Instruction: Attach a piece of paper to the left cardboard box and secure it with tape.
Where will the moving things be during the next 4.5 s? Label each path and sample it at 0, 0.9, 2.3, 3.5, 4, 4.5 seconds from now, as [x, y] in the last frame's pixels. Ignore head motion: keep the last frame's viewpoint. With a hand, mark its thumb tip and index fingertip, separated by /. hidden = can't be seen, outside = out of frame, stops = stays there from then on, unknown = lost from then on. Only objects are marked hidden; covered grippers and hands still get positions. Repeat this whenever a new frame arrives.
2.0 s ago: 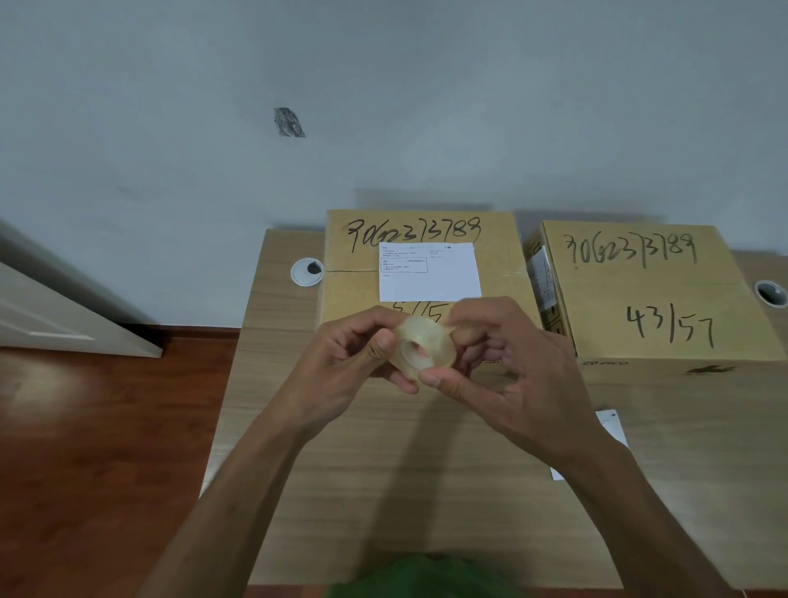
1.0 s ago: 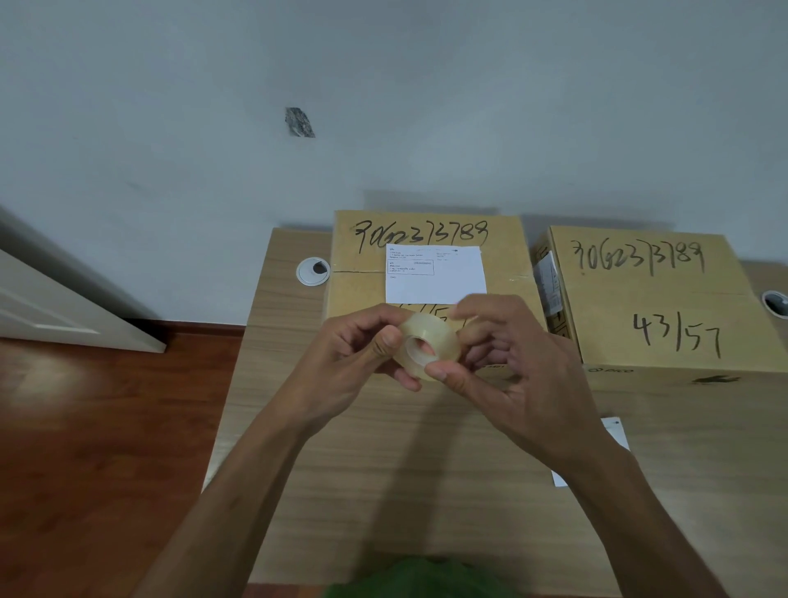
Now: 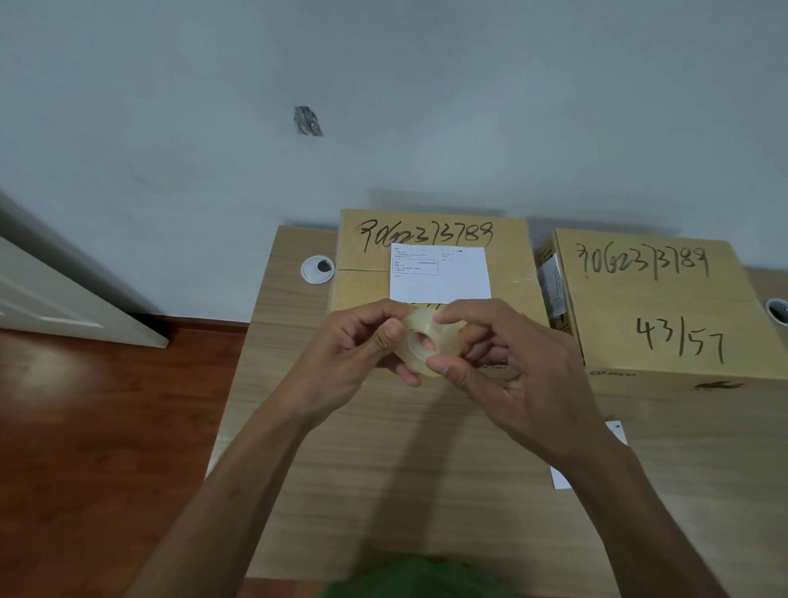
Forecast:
roll of clear tape: [430, 342] [428, 339] [426, 337] [434, 309] [437, 314] [427, 313]
left hand: [402, 322]/[431, 324] [400, 324]/[429, 325] [403, 315]/[429, 319] [414, 315]/[417, 297] [415, 319]/[421, 302] [421, 341]/[422, 325]
right hand: [436, 357]/[444, 312] [434, 353]/[439, 317] [434, 350]/[445, 325] [466, 313]/[464, 303] [466, 321]/[466, 319] [480, 322]/[478, 325]

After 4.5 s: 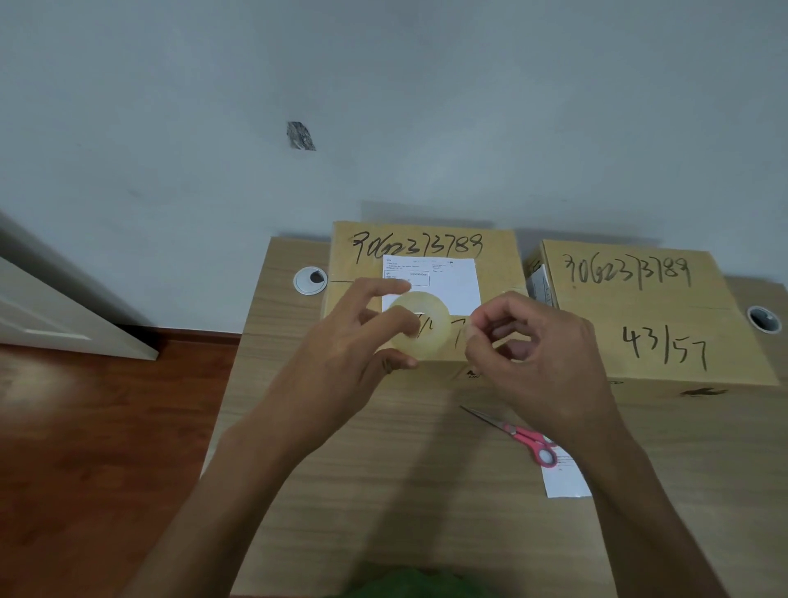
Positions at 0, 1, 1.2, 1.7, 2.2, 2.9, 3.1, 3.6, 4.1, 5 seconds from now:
roll of clear tape: [417, 324] [412, 326] [404, 339] [403, 334] [401, 325] [388, 315] [381, 301] [383, 293] [381, 296] [385, 302]
left hand: [412, 352]/[412, 337] [398, 319]/[400, 292] [398, 333]/[401, 305] [409, 344]/[415, 316] [406, 335]/[417, 309] [394, 326]/[401, 304] [394, 314]/[392, 286] [395, 308]/[395, 283] [387, 307]/[388, 289] [390, 311]/[392, 292]
right hand: [469, 333]/[467, 336] [454, 325]/[453, 323] [487, 314]/[482, 319] [483, 329]/[473, 327] [480, 329]/[482, 305] [483, 317]/[484, 312] [480, 310]/[482, 305] [486, 299]/[487, 295] [484, 304]/[484, 300] [481, 306]/[485, 300]

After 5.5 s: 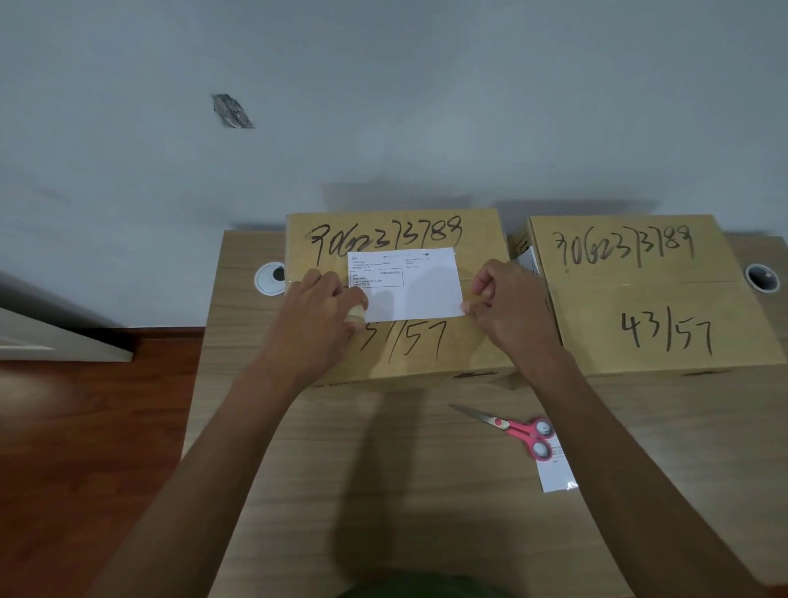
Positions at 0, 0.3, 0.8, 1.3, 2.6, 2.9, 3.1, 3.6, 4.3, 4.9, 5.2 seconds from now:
roll of clear tape: [353, 313] [355, 312] [355, 312] [354, 307] [332, 310] [326, 309] [319, 313] stops
left hand: [357, 322]/[359, 300] [358, 320]/[361, 297] [357, 317]/[362, 296] [353, 319]/[362, 289] [330, 322]/[343, 296] [323, 316]/[341, 291] [313, 319]/[336, 294] [315, 325]/[322, 299] stops
right hand: [465, 306]/[474, 297] [470, 335]/[444, 313] [432, 347]/[406, 305] [418, 350]/[389, 302] [414, 342]/[366, 298] [414, 343]/[367, 297] [413, 343]/[357, 296] [408, 347]/[354, 301] stops

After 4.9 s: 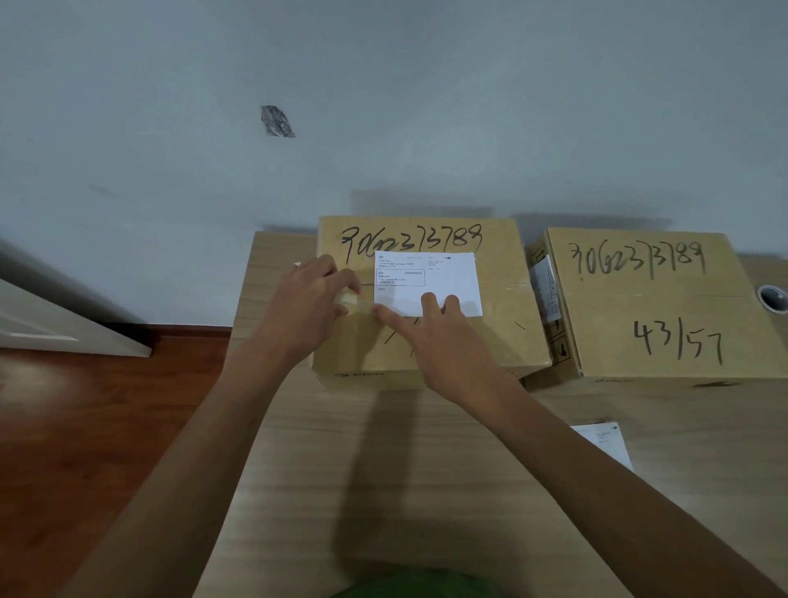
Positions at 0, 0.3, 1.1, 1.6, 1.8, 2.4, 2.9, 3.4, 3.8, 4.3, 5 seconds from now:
pink-handled scissors: hidden hidden hidden hidden hidden hidden [566, 444] [566, 444] [566, 444] [566, 444] [526, 433]
right hand: [430, 339]/[381, 294] [428, 343]/[383, 297] [427, 343]/[381, 301] [425, 349]/[383, 302] [423, 347]/[382, 303] [430, 351]/[407, 307] [428, 355]/[418, 318] [426, 348]/[418, 316] [423, 348]/[419, 314] [437, 349]/[428, 321] [556, 455]/[551, 429]

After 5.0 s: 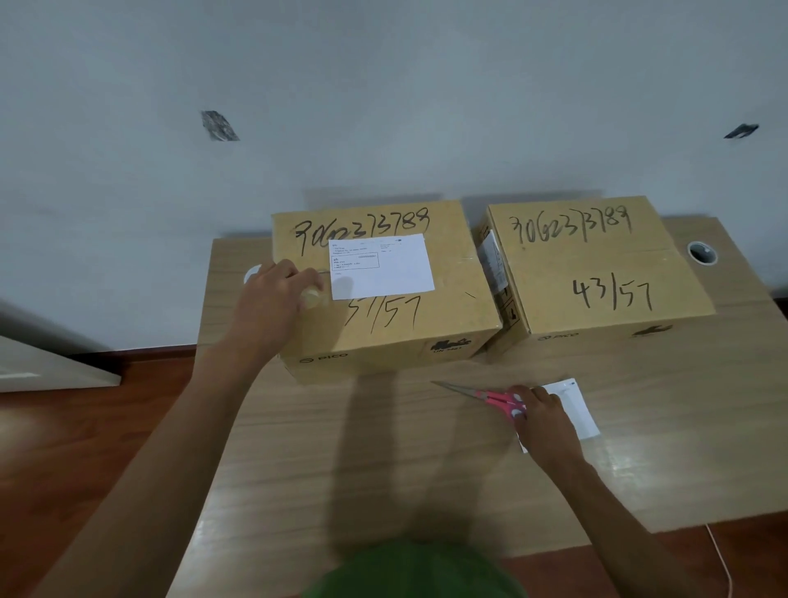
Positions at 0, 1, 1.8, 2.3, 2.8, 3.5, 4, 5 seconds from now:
roll of clear tape: [311, 296] [307, 295] [302, 292] [302, 288] [304, 289] [287, 286] [308, 301] [336, 362]
pink-handled scissors: [491, 397] [372, 361] [327, 352] [329, 349] [335, 350] [352, 411] [443, 402] [443, 390]
left hand: [289, 297]/[314, 285] [288, 298]/[317, 284] [293, 305]/[302, 281] [296, 299]/[300, 274] [297, 301]/[302, 277] [286, 297]/[287, 273] [308, 311]/[308, 288] [337, 370]/[336, 347]
right hand: [520, 414]/[514, 391] [369, 404]/[365, 399] [324, 377]/[317, 393] [326, 375]/[318, 391] [331, 377]/[328, 386] [366, 448]/[359, 432] [463, 416]/[456, 408] [355, 362]/[347, 366]

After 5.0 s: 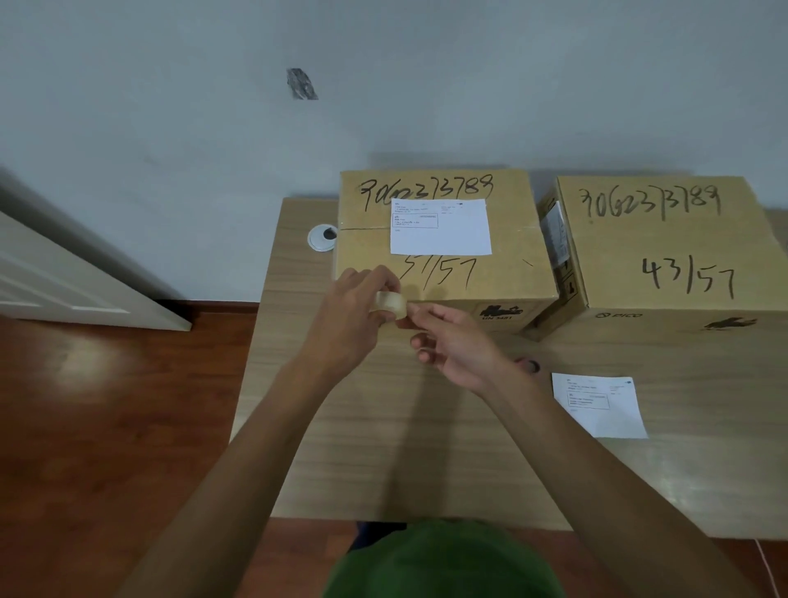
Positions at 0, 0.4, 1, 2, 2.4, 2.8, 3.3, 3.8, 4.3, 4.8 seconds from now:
roll of clear tape: [390, 303] [405, 373] [418, 398] [417, 403] stops
left hand: [389, 314]/[392, 292] [395, 383]/[409, 364] [401, 425]/[421, 403] [410, 413]/[425, 387] [456, 378]/[434, 337] [444, 274]/[415, 238] [420, 275]/[394, 240] [419, 230]/[408, 199] [430, 234]/[402, 197] [426, 235]/[386, 197]
right hand: [407, 311]/[399, 315] [424, 381]/[424, 383] [436, 407]/[437, 410] [451, 375]/[464, 386] [477, 283]/[480, 288] [468, 273]/[470, 253] [483, 273]/[489, 252] [461, 233]/[468, 204] [457, 229]/[469, 204] [460, 231]/[485, 199]

